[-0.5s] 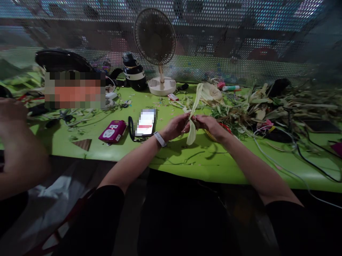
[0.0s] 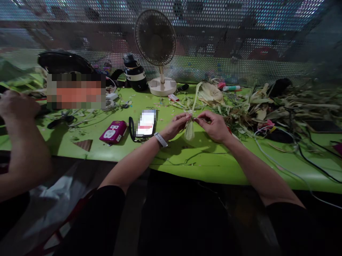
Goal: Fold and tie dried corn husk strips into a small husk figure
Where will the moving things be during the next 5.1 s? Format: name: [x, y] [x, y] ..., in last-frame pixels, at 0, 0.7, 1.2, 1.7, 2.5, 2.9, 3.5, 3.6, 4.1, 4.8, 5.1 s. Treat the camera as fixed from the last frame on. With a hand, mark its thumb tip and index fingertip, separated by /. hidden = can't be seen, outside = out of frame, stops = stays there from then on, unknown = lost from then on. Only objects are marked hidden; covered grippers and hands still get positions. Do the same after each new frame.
pale corn husk figure: [191, 118] [192, 120] [194, 117] [193, 118] [192, 115] [197, 120] [190, 115] [190, 114] [187, 111] [194, 116] [195, 116]
left hand: [192, 116]/[189, 119] [194, 117]/[195, 122] [198, 122]/[193, 127] [195, 126]/[197, 128] [193, 116]/[195, 118] [194, 122]/[197, 120] [193, 114]/[192, 116] [191, 114]/[190, 114] [190, 113]/[187, 114] [196, 121]/[194, 118] [195, 120]/[194, 120]
right hand: [194, 120]/[195, 121] [195, 122]/[192, 122] [198, 119]/[195, 121] [200, 117]/[197, 118] [197, 120]/[193, 120] [198, 114]/[200, 116] [199, 116]/[200, 115] [198, 114]/[197, 114] [189, 124]/[192, 128] [196, 117]/[198, 120] [195, 118]/[198, 121]

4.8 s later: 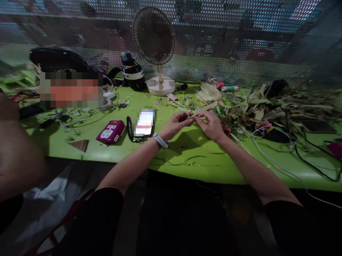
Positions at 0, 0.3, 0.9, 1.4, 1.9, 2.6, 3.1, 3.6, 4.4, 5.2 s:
pale corn husk figure: [193, 116] [194, 116] [189, 111] [194, 119] [194, 117] [194, 122] [196, 120] [193, 121] [186, 111] [193, 115]
left hand: [196, 121]/[193, 118] [194, 120]/[193, 120] [188, 113]/[185, 113] [192, 125]/[192, 125] [194, 120]/[192, 117] [195, 125]/[191, 123] [195, 123]/[191, 120] [194, 117]/[191, 120] [186, 109]/[181, 114] [195, 117]/[192, 119]
right hand: [195, 117]/[197, 120] [194, 117]/[197, 121] [191, 120]/[194, 119] [196, 118]/[195, 120] [195, 116]/[196, 119] [197, 117]/[196, 117] [200, 113]/[200, 114] [201, 113]/[201, 114] [194, 120]/[198, 109] [194, 118]/[197, 115]

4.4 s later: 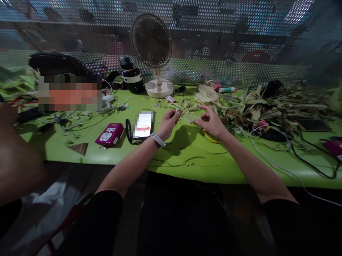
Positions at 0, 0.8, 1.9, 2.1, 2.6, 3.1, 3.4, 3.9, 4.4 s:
pale corn husk figure: [184, 112] [191, 117] [191, 118] [193, 119] [193, 117] [197, 135] [198, 135] [203, 142] [194, 122]
left hand: [184, 111]/[180, 116] [193, 119]/[190, 120] [192, 122]/[188, 120] [194, 124]/[191, 122] [195, 119]/[191, 121] [200, 131]/[194, 134] [201, 132]/[195, 136] [204, 138]/[201, 147] [195, 121]/[195, 125]
right hand: [193, 121]/[196, 110] [192, 119]/[195, 117] [193, 120]/[195, 118] [194, 121]/[195, 115] [193, 123]/[195, 113] [190, 121]/[199, 129] [191, 122]/[198, 131] [191, 119]/[200, 126] [208, 104]/[203, 121]

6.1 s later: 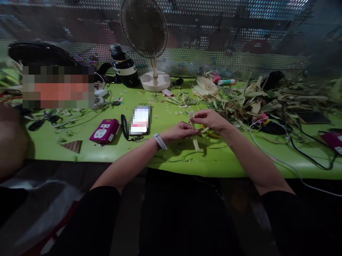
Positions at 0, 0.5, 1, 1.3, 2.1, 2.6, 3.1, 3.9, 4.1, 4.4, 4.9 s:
pale corn husk figure: [193, 128] [185, 112] [183, 111] [184, 111] [187, 117] [192, 113] [190, 120] [188, 116] [184, 111] stops
left hand: [203, 132]/[187, 138] [188, 108]/[191, 113] [188, 108]/[186, 110] [189, 110]/[187, 111] [193, 122]/[189, 122] [196, 124]/[190, 131] [197, 122]/[195, 129] [192, 114]/[194, 119] [187, 109]/[190, 110] [189, 110]/[190, 109] [188, 109]/[185, 110]
right hand: [189, 123]/[192, 122] [198, 108]/[200, 114] [181, 130]/[186, 133] [191, 112]/[193, 121] [197, 109]/[198, 105] [189, 113]/[189, 114] [191, 111]/[193, 117] [203, 99]/[205, 107] [212, 94]/[210, 103] [181, 124]/[184, 127] [179, 128]/[185, 131]

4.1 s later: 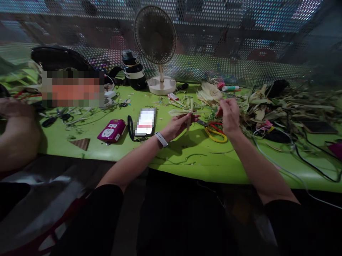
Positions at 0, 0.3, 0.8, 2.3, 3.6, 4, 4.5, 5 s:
left hand: [192, 113]/[195, 114] [194, 114]/[195, 113] [193, 113]/[190, 114] [194, 116]/[190, 111] [197, 123]/[196, 124] [194, 116]/[191, 113] [192, 114]/[188, 112] [195, 117]/[193, 117]
right hand: [217, 99]/[215, 108] [186, 127]/[188, 131] [184, 131]/[190, 134] [196, 122]/[197, 124] [197, 114]/[198, 117] [189, 124]/[194, 130] [188, 130]/[190, 135] [191, 121]/[194, 126]

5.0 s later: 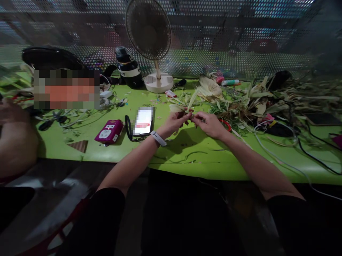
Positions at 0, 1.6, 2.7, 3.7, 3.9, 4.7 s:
pale corn husk figure: [188, 111] [195, 120] [193, 118] [193, 117] [190, 113] [193, 118]
right hand: [189, 119]/[193, 124] [193, 118]/[191, 118] [199, 113]/[203, 121] [198, 110]/[204, 119] [189, 120]/[195, 128] [191, 116]/[192, 115]

